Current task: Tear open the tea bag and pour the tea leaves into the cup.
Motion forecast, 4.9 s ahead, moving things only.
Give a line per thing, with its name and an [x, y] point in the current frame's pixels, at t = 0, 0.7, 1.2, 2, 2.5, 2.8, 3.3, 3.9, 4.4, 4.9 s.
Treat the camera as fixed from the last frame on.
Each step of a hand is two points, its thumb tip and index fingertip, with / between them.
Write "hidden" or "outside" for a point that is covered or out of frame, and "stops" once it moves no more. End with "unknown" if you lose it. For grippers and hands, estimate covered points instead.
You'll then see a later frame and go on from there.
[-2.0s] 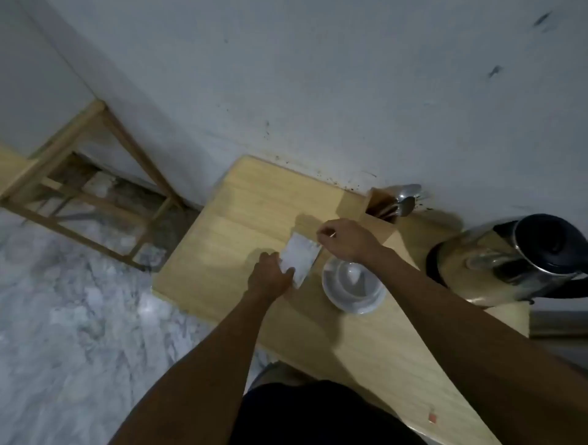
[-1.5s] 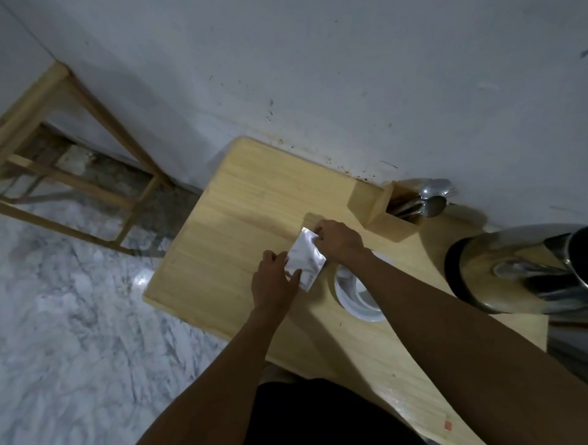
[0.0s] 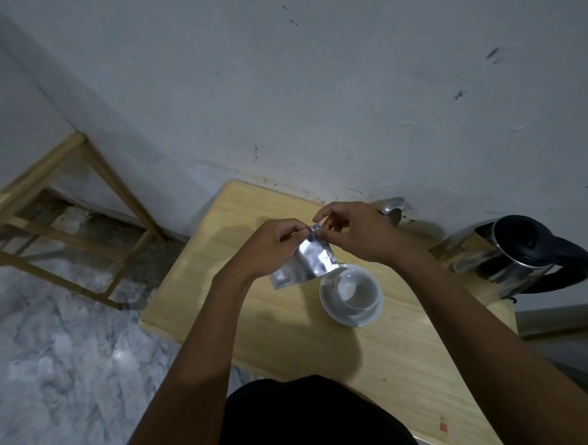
silver foil tea sachet: [305, 261] [310, 250] [309, 250] [313, 244] [312, 243] [303, 237] [282, 238] [269, 255] [279, 256] [341, 272]
narrow foil sachet strip: hidden hidden hidden hidden hidden hidden [352, 235] [307, 276] [297, 278] [297, 278]
left hand: [306, 231]/[315, 237] [312, 219]/[320, 226] [307, 212]/[316, 222] [311, 201]/[322, 211] [313, 215]/[322, 227] [302, 214]/[310, 225] [276, 216]/[286, 225] [264, 235]/[260, 256] [276, 235]/[274, 254] [344, 254]/[324, 268]
right hand: [317, 233]/[315, 225] [316, 223]/[321, 224] [316, 217]/[315, 218] [319, 213]/[319, 213] [321, 208]/[319, 206] [328, 214]/[326, 214] [365, 230]/[362, 228] [313, 254]/[309, 252] [305, 243]/[300, 247] [351, 294]/[372, 264]

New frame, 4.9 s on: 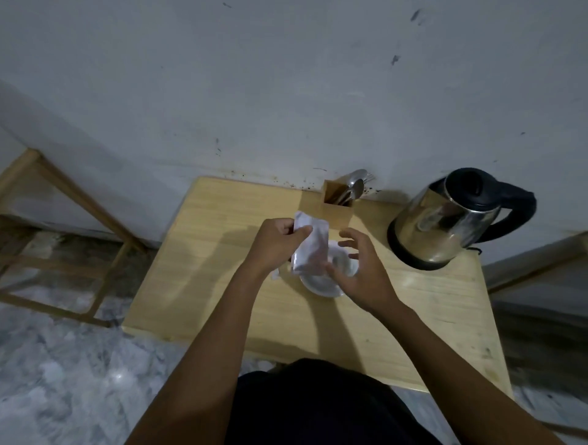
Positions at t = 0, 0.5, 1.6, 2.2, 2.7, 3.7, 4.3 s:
silver foil tea sachet: [311, 244] [363, 265] [335, 250] stops
left hand: [310, 226]/[294, 244] [359, 237]/[353, 255] [305, 259]/[304, 256] [317, 247]/[319, 251] [317, 247]/[319, 250] [320, 243]/[321, 246] [322, 245]/[322, 246]
right hand: [322, 262]/[339, 233] [367, 280]/[365, 275] [350, 241]/[344, 237] [353, 244]/[349, 232] [353, 239]/[354, 237] [350, 244]/[352, 246] [354, 247]/[356, 248]

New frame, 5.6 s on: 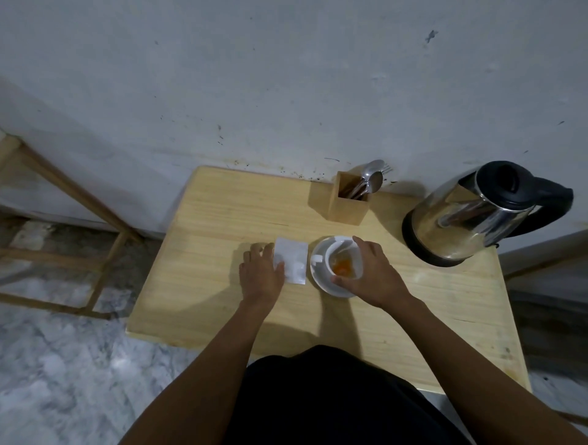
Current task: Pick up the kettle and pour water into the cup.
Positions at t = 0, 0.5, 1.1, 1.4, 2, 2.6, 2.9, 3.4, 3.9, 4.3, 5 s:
steel electric kettle with black handle: [473, 215] [473, 215] [473, 215] [471, 216] [470, 214] [473, 210] [461, 225] [446, 239] [447, 236] [454, 231] [467, 228]
left hand: [279, 262]/[270, 247] [294, 269]/[292, 257] [324, 254]/[322, 257] [325, 257]/[328, 266] [330, 257]/[332, 263] [330, 256]/[329, 262] [330, 257]/[327, 255] stops
right hand: [331, 277]/[351, 237] [333, 273]/[353, 237] [525, 214]/[539, 203] [538, 191]/[543, 182] [534, 184]/[545, 205] [528, 180]/[551, 192] [484, 196]/[504, 192] [419, 212]/[445, 191] [395, 217]/[421, 190] [397, 212]/[426, 183] [407, 207]/[438, 177]

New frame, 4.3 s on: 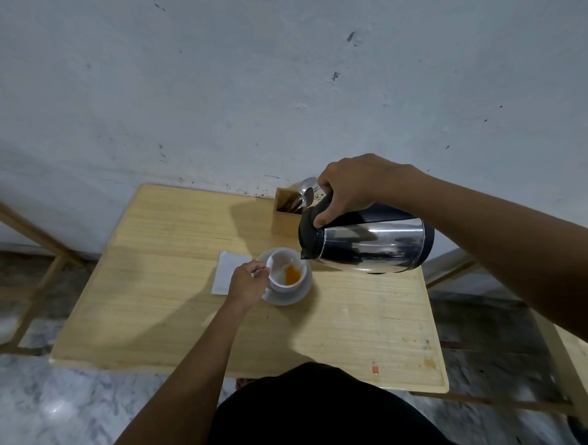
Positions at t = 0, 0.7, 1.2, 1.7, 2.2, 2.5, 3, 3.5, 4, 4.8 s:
steel electric kettle with black handle: [367, 237] [376, 234] [378, 233] [376, 235] [375, 235] [371, 237] [388, 228] [386, 223] stops
left hand: [267, 269]/[269, 266] [267, 268]/[269, 266] [267, 269]/[268, 266] [267, 268]/[268, 266] [267, 268]/[269, 267] [267, 268]/[271, 267] [265, 268]/[269, 279] [263, 264]/[268, 279] [267, 263]/[272, 274] [269, 263]/[276, 276]
right hand: [313, 221]/[336, 196] [321, 217]/[344, 191] [323, 215]/[349, 190] [323, 217]/[348, 193] [329, 217]/[356, 193] [343, 210]/[371, 194] [424, 177]/[443, 198] [435, 182]/[446, 203] [433, 181]/[442, 201] [442, 186]/[443, 209]

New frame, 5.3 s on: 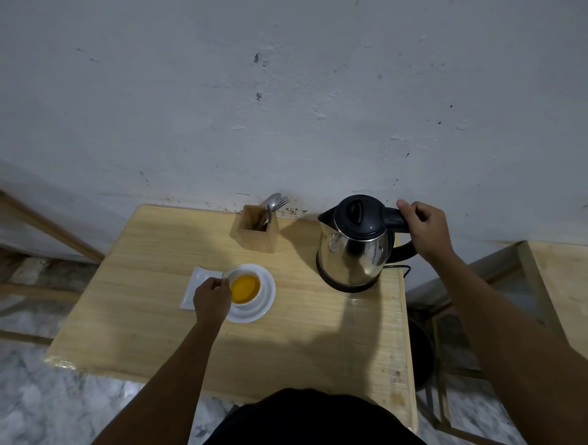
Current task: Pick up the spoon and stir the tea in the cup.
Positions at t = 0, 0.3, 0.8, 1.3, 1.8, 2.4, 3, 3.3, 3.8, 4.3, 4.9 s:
metal spoon: hidden hidden [256, 217] [259, 215] [255, 208] [284, 292] [263, 289] [254, 293] [237, 281] stops
right hand: [398, 201]/[409, 225] [395, 201]/[393, 212] [259, 221]/[263, 216] [263, 211]/[264, 222] [265, 196]/[266, 191] [277, 280]/[270, 282] [266, 291]/[267, 287] [264, 288]/[268, 285] [240, 271]/[249, 272] stops

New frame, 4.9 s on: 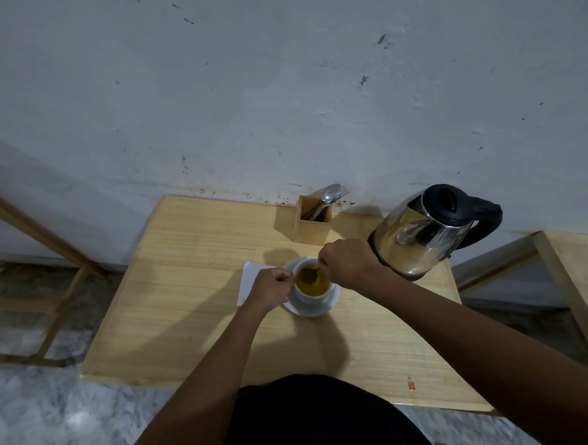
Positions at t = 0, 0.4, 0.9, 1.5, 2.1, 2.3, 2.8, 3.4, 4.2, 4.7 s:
metal spoon: [318, 270] [315, 274] [318, 274] [340, 277] [348, 284] [347, 288] [347, 286] [352, 281] [354, 292] [355, 291]
right hand: [322, 259]/[329, 261] [317, 263]/[324, 264] [322, 264]/[328, 266] [346, 277]/[348, 278] [364, 295]/[361, 292] [362, 299]/[361, 295] [359, 299]/[359, 295] [367, 294]/[358, 287] [363, 305]/[359, 315] [357, 308]/[356, 306]

